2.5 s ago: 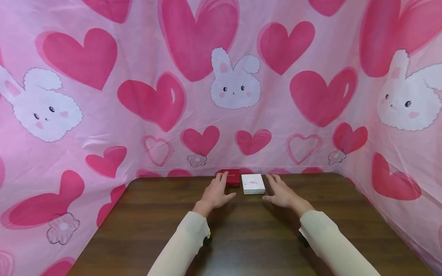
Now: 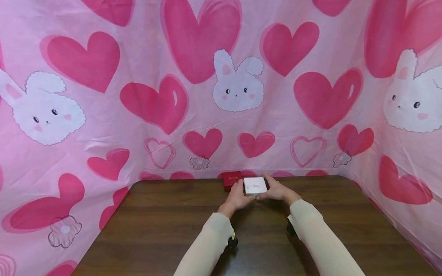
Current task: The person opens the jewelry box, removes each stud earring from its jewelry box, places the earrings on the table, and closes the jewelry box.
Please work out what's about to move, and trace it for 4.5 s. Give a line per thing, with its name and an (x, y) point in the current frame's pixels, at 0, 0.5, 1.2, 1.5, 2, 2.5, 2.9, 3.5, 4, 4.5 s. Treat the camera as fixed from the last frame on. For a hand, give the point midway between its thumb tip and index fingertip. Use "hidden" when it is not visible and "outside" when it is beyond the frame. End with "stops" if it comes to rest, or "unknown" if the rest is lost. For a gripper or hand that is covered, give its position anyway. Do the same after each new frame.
white jewelry box lid: (255, 186) (255, 190) (255, 191) (256, 192) (257, 191) (259, 192) (258, 193) (255, 193) (251, 195) (247, 199)
white jewelry box base with black insert: (255, 195) (255, 199) (255, 201) (256, 202) (257, 202) (258, 203) (257, 204) (254, 205) (250, 207) (247, 211)
left hand: (251, 191) (251, 195) (249, 199) (249, 199) (251, 199) (251, 199) (249, 200) (246, 200) (243, 201) (239, 203)
right hand: (259, 188) (260, 193) (261, 196) (262, 196) (264, 195) (265, 196) (265, 196) (261, 197) (257, 200) (253, 204)

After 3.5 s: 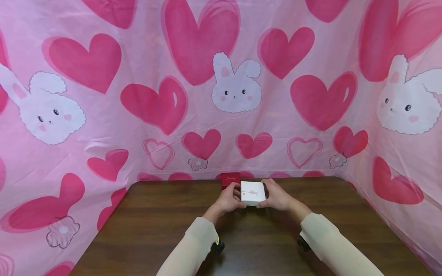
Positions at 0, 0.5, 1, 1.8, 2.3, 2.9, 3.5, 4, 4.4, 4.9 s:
white jewelry box lid: (253, 192) (249, 194) (245, 197) (242, 202) (239, 207) (239, 211) (238, 213) (238, 213) stops
white jewelry box base with black insert: (252, 203) (249, 205) (245, 209) (242, 215) (240, 219) (239, 224) (238, 226) (234, 227) stops
left hand: (244, 198) (241, 200) (238, 202) (234, 207) (232, 213) (232, 218) stops
right hand: (259, 196) (255, 198) (251, 202) (248, 208) (246, 212) (246, 215) (245, 217) (241, 216) (236, 217) (234, 221)

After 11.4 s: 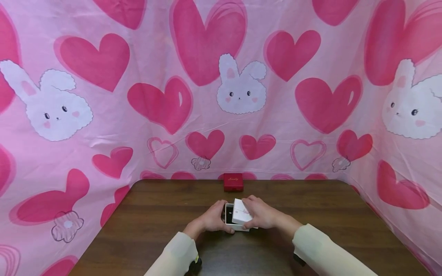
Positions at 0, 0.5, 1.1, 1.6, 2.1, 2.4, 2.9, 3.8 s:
white jewelry box lid: (242, 211) (246, 212) (248, 212) (251, 212) (253, 212) (254, 212) (256, 212) (259, 209)
right hand: (241, 217) (244, 217) (247, 218) (250, 219) (252, 219) (253, 219) (256, 218) (259, 215)

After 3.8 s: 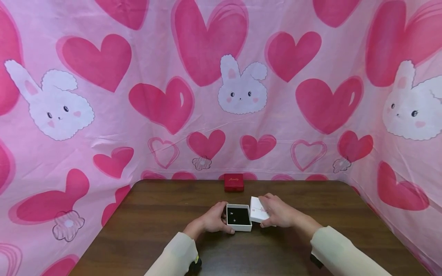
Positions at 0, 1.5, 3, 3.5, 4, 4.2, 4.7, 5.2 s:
white jewelry box lid: (260, 209) (272, 205) (280, 206) (282, 206) (284, 207) stops
right hand: (260, 215) (272, 210) (281, 212) (284, 213) (286, 214) stops

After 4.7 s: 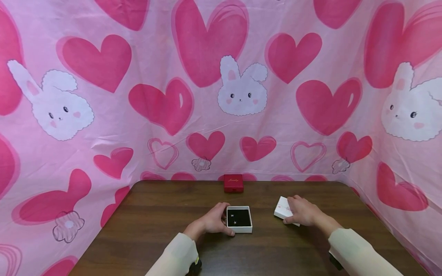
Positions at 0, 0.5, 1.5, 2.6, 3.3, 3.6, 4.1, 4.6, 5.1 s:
right hand: (287, 216) (288, 216) (288, 217) (285, 210) (282, 208) (280, 208) (277, 212) (272, 215) (268, 216)

